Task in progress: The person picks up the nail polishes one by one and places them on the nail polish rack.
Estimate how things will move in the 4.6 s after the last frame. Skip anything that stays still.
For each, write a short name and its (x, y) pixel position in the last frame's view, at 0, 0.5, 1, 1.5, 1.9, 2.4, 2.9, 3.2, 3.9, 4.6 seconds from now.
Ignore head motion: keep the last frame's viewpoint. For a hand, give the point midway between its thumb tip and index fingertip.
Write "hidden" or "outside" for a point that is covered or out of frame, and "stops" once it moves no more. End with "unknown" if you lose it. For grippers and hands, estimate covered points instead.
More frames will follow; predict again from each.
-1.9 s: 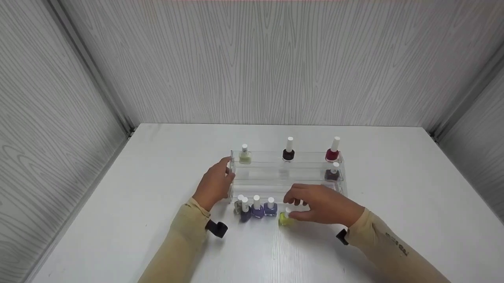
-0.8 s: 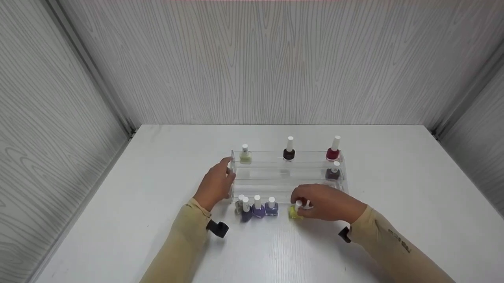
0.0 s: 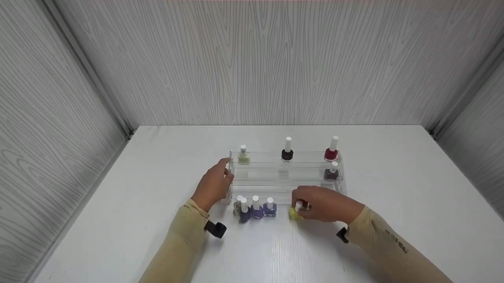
bright yellow nail polish bottle: (296, 211) (300, 212) (300, 212) (300, 212) (300, 212) (300, 212) (299, 211) (297, 202) (299, 178) (302, 173)
right hand: (295, 206) (300, 208) (300, 208) (299, 208) (299, 208) (298, 207) (297, 208) (296, 199) (299, 176) (301, 169)

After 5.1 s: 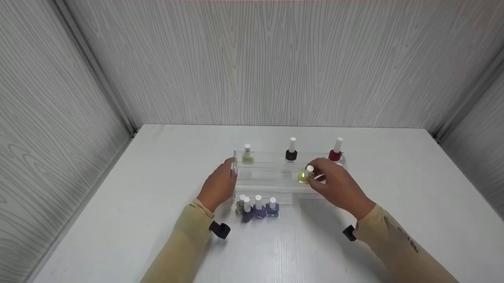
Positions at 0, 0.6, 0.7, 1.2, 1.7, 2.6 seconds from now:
bright yellow nail polish bottle: (305, 175) (299, 172) (298, 171) (290, 170) stops
right hand: (304, 172) (298, 168) (295, 167) (288, 166) (287, 169) (292, 168)

